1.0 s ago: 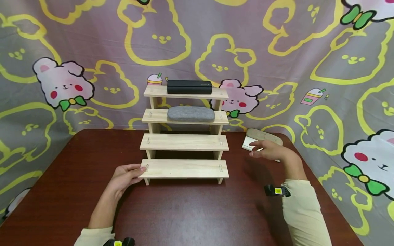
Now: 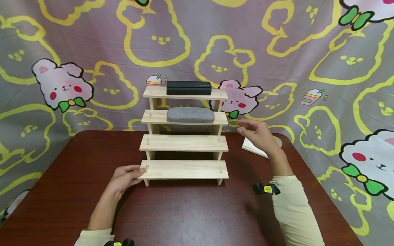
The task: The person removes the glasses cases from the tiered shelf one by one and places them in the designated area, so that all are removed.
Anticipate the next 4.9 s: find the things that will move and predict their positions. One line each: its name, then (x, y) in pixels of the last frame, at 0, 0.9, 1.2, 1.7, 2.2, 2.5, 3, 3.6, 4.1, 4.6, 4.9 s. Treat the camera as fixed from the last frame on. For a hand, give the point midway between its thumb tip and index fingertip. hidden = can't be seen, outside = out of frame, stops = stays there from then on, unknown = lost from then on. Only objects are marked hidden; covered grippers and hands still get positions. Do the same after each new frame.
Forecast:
right hand: (237, 127) (219, 118) (214, 115) (205, 115) stops

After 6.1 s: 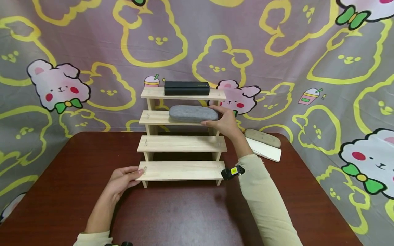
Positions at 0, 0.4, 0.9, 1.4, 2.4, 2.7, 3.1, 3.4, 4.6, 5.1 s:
gray fabric glasses case: (194, 114) (197, 114) (200, 114) (203, 114) (210, 115) (213, 115) (216, 115) (220, 116) (235, 117) (241, 119)
right hand: (205, 115) (208, 115) (211, 116) (214, 116) (221, 117) (224, 117) (228, 118) (231, 118) (247, 121) (253, 123)

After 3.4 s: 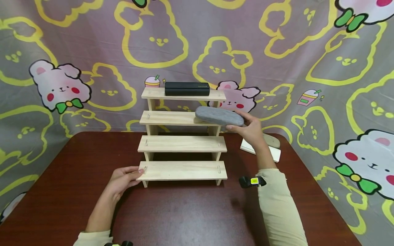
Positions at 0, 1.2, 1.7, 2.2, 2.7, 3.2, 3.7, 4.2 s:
gray fabric glasses case: (220, 116) (235, 118) (241, 120) (246, 122) (253, 126) (257, 134) (258, 146) (258, 153)
right hand: (231, 119) (246, 121) (252, 123) (257, 125) (265, 130) (268, 138) (270, 149) (270, 155)

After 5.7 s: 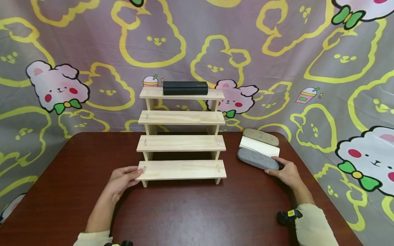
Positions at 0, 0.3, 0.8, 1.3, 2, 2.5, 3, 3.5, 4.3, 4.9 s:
right hand: (268, 164) (269, 165) (270, 165) (271, 166) (270, 159) (265, 151) (258, 144) (245, 139) (219, 122) (219, 105)

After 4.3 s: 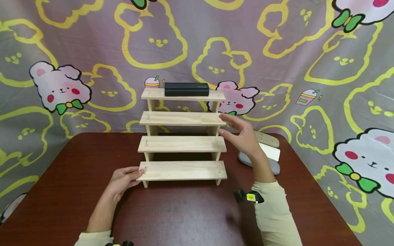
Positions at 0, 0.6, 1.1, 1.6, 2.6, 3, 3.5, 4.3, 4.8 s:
right hand: (220, 123) (220, 106) (215, 93) (211, 86) (195, 78) (201, 86) (201, 87) stops

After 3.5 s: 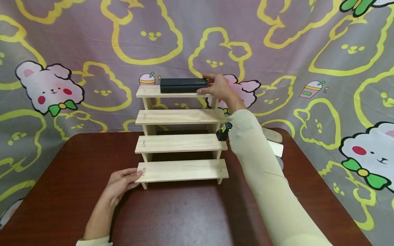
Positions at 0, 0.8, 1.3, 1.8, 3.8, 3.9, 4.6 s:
black rectangular glasses case: (183, 85) (184, 85) (184, 85) (184, 85) (194, 85) (195, 85) (208, 89)
right hand: (199, 83) (199, 85) (200, 85) (199, 86) (213, 87) (213, 87) (228, 92)

